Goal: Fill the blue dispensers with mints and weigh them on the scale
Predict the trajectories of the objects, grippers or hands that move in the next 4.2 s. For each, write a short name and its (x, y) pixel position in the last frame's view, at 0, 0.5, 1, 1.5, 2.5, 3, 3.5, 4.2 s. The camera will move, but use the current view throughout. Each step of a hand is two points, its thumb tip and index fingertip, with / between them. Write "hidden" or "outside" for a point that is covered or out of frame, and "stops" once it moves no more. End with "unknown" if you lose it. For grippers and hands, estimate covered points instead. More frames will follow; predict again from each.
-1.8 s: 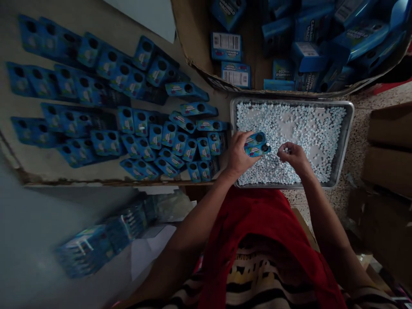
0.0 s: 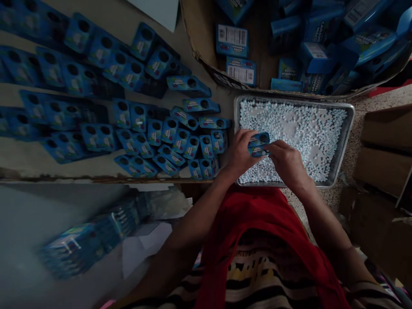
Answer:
pair of blue mint dispensers: (258, 145) (256, 152) (255, 154) (260, 157) outside outside (95, 2) (95, 2)
blue mint dispenser: (232, 40) (232, 40) (232, 40) (232, 40) (232, 40) (232, 40) (235, 46) (214, 38)
blue mint dispenser: (241, 71) (241, 71) (241, 71) (241, 71) (241, 71) (241, 71) (239, 60) (277, 104)
left hand: (260, 152)/(258, 134) (258, 163)/(252, 143) (252, 161)/(252, 146) (254, 163)/(260, 149) outside outside (237, 47)/(242, 42) (235, 52)/(202, 27)
right hand: (272, 153)/(260, 152) (276, 148)/(277, 137) (280, 153)/(277, 148) (284, 156)/(283, 151) (289, 153)/(291, 155) (256, 68)/(257, 64) (246, 73)/(250, 59) (289, 102)/(283, 102)

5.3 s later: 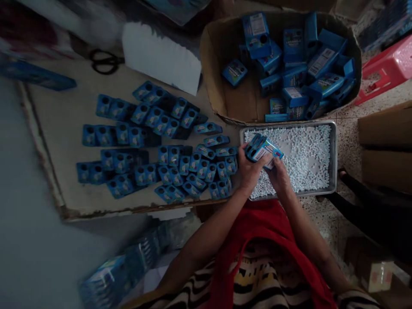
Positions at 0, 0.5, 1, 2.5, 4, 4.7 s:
blue mint dispenser: (256, 148) (248, 201) (233, 192) (288, 148) (265, 154) (259, 160)
blue mint dispenser: (270, 154) (235, 212) (230, 201) (289, 156) (267, 163) (262, 167)
left hand: (268, 155)/(249, 146) (243, 216)/(252, 194) (239, 205)/(229, 191) (291, 166)/(286, 146) (271, 165)/(266, 151) (258, 171)/(256, 157)
right hand: (271, 157)/(270, 155) (250, 194)/(244, 199) (258, 195)/(252, 194) (305, 145)/(305, 146) (305, 138)/(307, 138) (288, 151)/(283, 155)

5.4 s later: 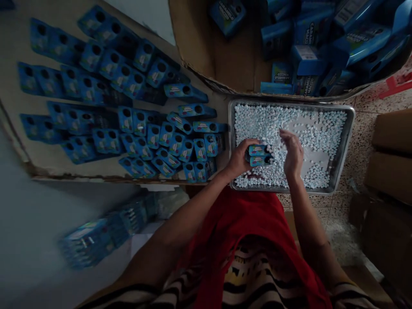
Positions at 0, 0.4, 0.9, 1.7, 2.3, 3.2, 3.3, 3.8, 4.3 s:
blue mint dispenser: (259, 150) (245, 141) (253, 145) (250, 136) (247, 141) (257, 145) (254, 139) (238, 137) (247, 141)
blue mint dispenser: (259, 160) (247, 152) (255, 156) (254, 146) (250, 152) (258, 156) (255, 150) (241, 149) (249, 152)
left hand: (261, 160)/(256, 142) (254, 158)/(242, 136) (252, 159)/(250, 140) (258, 152)/(247, 133) (254, 158)/(243, 138) (257, 159)/(254, 140) (259, 156)/(252, 136) (249, 155)/(234, 132) (254, 158)/(243, 136)
right hand: (290, 142)/(279, 140) (254, 171)/(256, 157) (287, 131)/(285, 135) (277, 156)/(274, 144) (269, 137)/(274, 136) (277, 136)/(265, 146) (282, 141)/(265, 148) (256, 166)/(258, 151) (289, 123)/(284, 134)

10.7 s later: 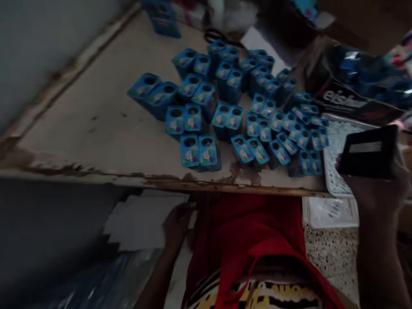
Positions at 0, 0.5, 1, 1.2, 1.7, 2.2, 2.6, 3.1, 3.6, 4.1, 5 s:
small digital pocket scale: (370, 153) (380, 192) (369, 189) (356, 190) (305, 179) (301, 167) stops
blue mint dispenser: (306, 162) (306, 162) (306, 162) (297, 155) (276, 133) (280, 136) (280, 136) (280, 136) (280, 136) (280, 136) (307, 169)
right hand: (404, 181)/(411, 173) (403, 207)/(382, 193) (383, 200)/(364, 187) (364, 204)/(351, 185) (296, 191)/(309, 172) (287, 177)/(308, 163) (294, 190)/(289, 184) (293, 187)/(289, 182) (343, 174)/(344, 169) (339, 165)/(349, 157) (328, 135)/(333, 128)

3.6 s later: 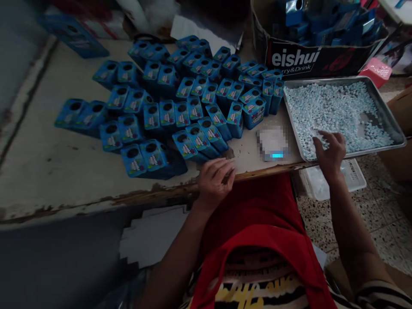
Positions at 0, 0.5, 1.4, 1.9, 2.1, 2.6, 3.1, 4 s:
blue mint dispenser: (235, 118) (235, 118) (259, 141) (253, 133) (254, 130) (266, 124) (277, 130) (277, 130)
left hand: (232, 168)/(234, 162) (240, 119)/(230, 116) (262, 149)/(253, 132) (258, 139)/(246, 128) (260, 137)/(246, 125) (273, 128)/(261, 118) (274, 137)/(263, 118) (256, 148)/(249, 134)
right hand: (314, 136)/(318, 130) (312, 128)/(323, 117) (296, 100)/(302, 92) (319, 104)/(326, 107) (319, 113)/(328, 112) (316, 122)/(325, 120) (315, 100)/(320, 104) (309, 124)/(318, 124)

